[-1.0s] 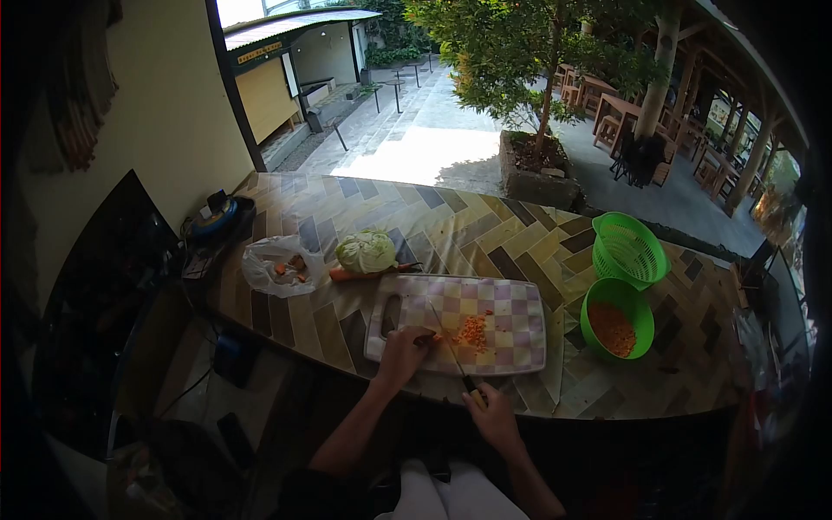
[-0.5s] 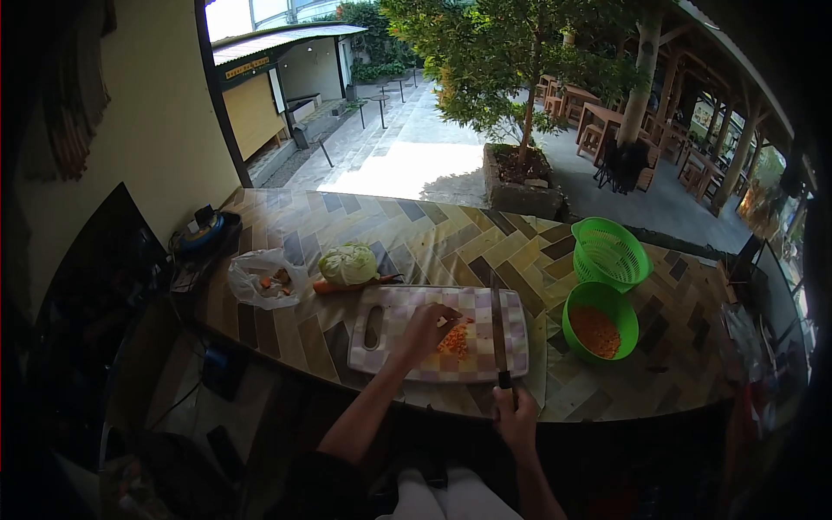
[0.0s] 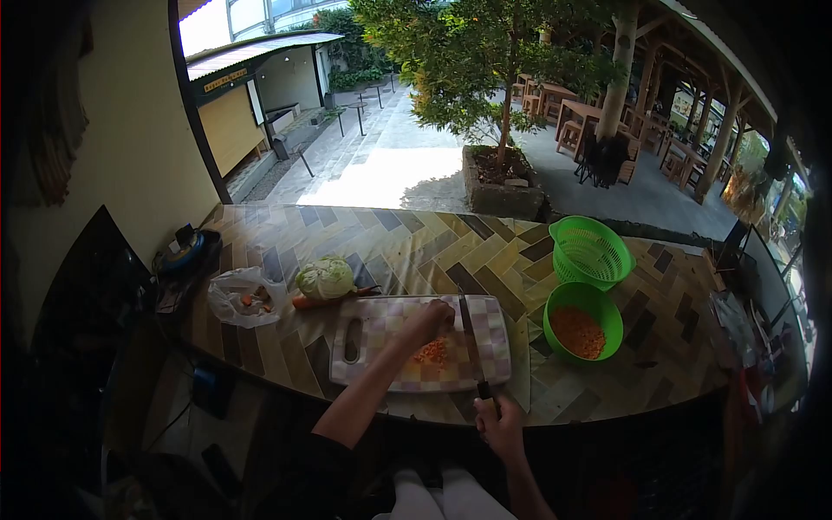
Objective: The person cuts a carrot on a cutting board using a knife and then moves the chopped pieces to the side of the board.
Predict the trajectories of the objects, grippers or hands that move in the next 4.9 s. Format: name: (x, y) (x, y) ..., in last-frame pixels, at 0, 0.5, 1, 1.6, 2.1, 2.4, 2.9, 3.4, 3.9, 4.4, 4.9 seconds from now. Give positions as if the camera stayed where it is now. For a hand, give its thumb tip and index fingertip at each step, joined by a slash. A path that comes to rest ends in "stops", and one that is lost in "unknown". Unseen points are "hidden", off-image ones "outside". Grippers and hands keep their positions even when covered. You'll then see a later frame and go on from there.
black-handled kitchen knife: (474, 356) (448, 365) (424, 377) (421, 384) (415, 380) (413, 382) (413, 372) (410, 377) (405, 372) stops
left hand: (449, 329)/(447, 323) (407, 329)/(410, 325) (388, 360)/(395, 352) (391, 369)/(399, 359) (389, 364)/(393, 359) (385, 366)/(391, 359) stops
right hand: (477, 401)/(478, 408) (460, 409)/(465, 419) (441, 419)/(448, 426) (435, 421)/(445, 421) (430, 416)/(442, 418) (429, 419)/(439, 420) (426, 409)/(438, 413) (425, 413)/(437, 415) (420, 406)/(431, 407) (422, 411)/(434, 414) (419, 407)/(430, 416)

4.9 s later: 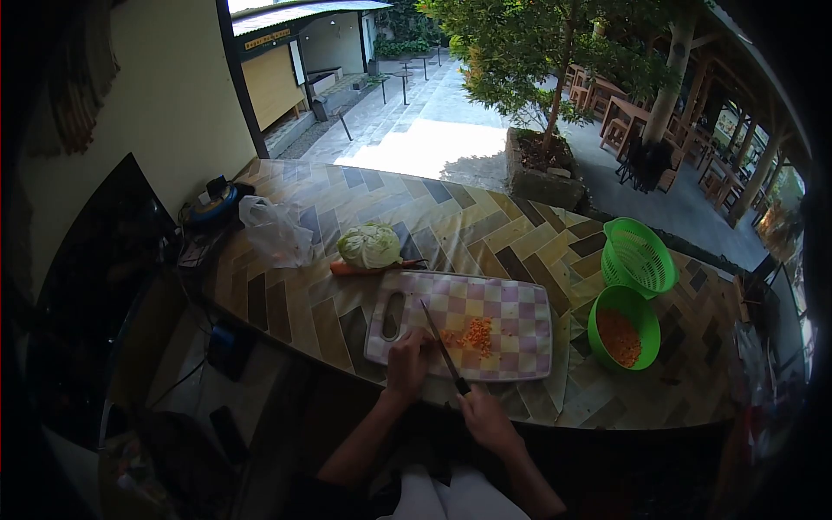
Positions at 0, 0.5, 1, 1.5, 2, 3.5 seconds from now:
black-handled kitchen knife: (447, 359) (465, 357) (482, 360) (482, 357) (486, 359) (529, 348)
left hand: (429, 346)/(429, 340) (437, 345)/(436, 342) (460, 336)/(462, 330) (452, 339)/(450, 330) (464, 343)/(465, 338) (470, 347)/(479, 319)
right hand: (458, 396)/(467, 405) (473, 393)/(483, 397) (486, 399)/(490, 408) (488, 392)/(495, 397) (491, 400)/(493, 408) (530, 380)/(532, 378)

